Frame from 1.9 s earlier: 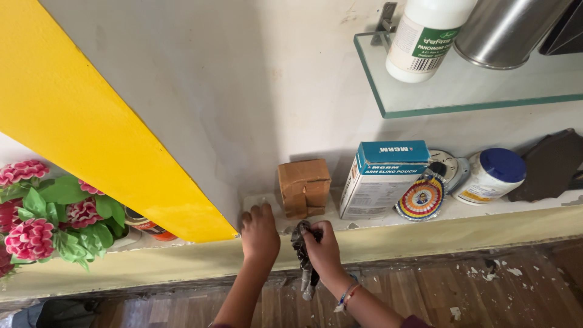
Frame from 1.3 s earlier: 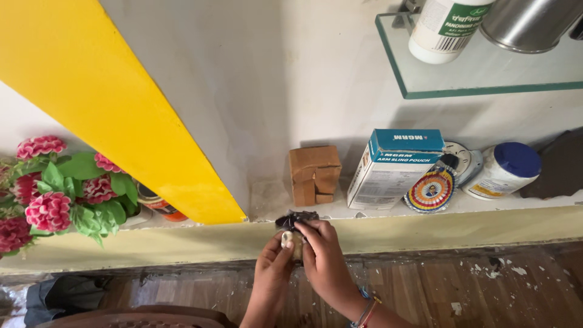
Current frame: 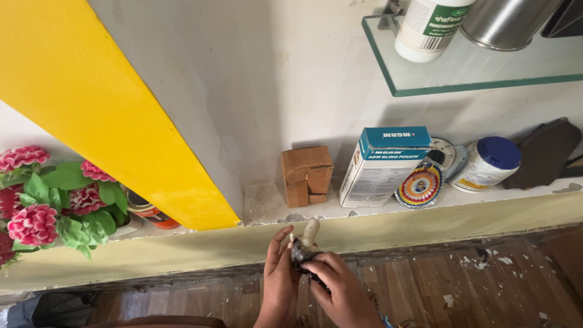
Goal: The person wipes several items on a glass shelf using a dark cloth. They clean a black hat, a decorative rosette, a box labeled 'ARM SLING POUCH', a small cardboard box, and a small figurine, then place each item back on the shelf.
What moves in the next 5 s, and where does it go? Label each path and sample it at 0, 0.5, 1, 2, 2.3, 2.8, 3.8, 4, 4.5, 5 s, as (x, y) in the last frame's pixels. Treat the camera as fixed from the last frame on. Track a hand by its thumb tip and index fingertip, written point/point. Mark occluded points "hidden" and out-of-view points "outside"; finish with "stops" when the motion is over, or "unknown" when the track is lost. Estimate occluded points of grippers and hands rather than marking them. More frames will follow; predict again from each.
small beige figurine: (308, 237) (304, 242) (304, 256) (311, 228) (300, 226) (323, 246) (327, 253) (342, 274) (321, 258) (338, 274)
dark checked cloth: (308, 263) (336, 261) (316, 255) (316, 252) (345, 269) (339, 254) (347, 276) (368, 294) (344, 267) (369, 299)
left hand: (289, 248)/(291, 230) (283, 246)/(293, 233) (293, 243)/(305, 236) (289, 238)/(312, 231) (287, 229)/(288, 223) (333, 258)/(325, 228) (330, 256)/(326, 246) (346, 294)/(340, 264) (329, 264)/(323, 251) (328, 290)/(340, 258)
right hand: (313, 285)/(306, 265) (330, 256)/(333, 240) (319, 269)/(323, 256) (315, 268)/(316, 254) (342, 249)/(340, 241) (344, 240)/(342, 229) (348, 243)/(341, 239) (350, 250)/(341, 254) (345, 257)/(345, 247) (353, 258)/(342, 260)

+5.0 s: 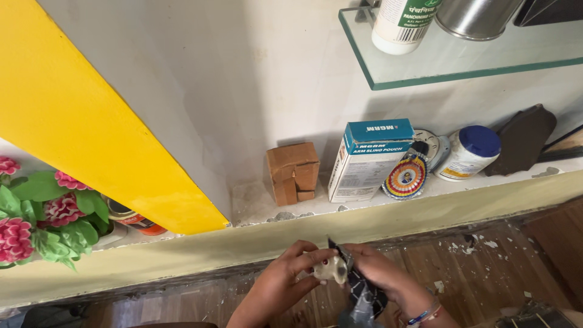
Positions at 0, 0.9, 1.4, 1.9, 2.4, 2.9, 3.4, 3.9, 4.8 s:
small beige figurine: (330, 269) (306, 238) (310, 246) (310, 241) (313, 239) (304, 239) (296, 239) (304, 245) (319, 257)
dark checked cloth: (363, 292) (366, 241) (324, 258) (328, 276) (356, 232) (304, 250) (314, 273) (302, 245) (352, 232)
left hand: (320, 286)/(331, 253) (288, 233)/(299, 233) (301, 240)/(310, 243) (293, 234)/(309, 234) (304, 225)/(315, 230) (287, 230)/(302, 225) (273, 218)/(291, 224) (293, 234)/(309, 229) (299, 231)/(319, 247)
right hand: (345, 252)/(335, 254) (383, 220)/(376, 215) (328, 270)/(329, 248) (343, 260)/(337, 247) (360, 222)/(368, 196) (317, 266)/(304, 228) (327, 285)/(318, 267) (309, 249)/(300, 226) (364, 202)/(355, 202)

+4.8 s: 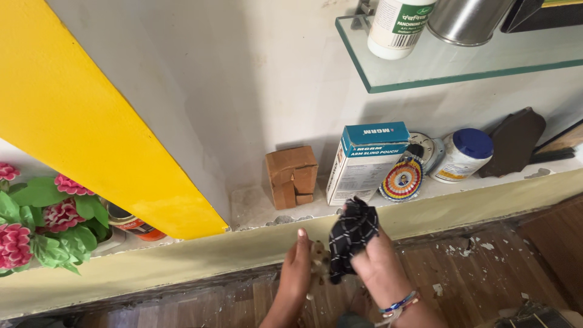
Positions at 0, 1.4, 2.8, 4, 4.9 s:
small beige figurine: (318, 261) (295, 274) (281, 248) (237, 239) (217, 225)
dark checked cloth: (351, 235) (300, 254) (308, 269) (258, 211) (267, 250)
left hand: (298, 235)/(318, 251) (273, 235)/(296, 249) (266, 224)/(268, 226) (249, 242)/(225, 227) (229, 231)/(204, 217)
right hand: (361, 206)/(353, 205) (311, 267)/(295, 246) (322, 288)/(312, 279) (262, 226)/(260, 203) (262, 262)/(251, 258)

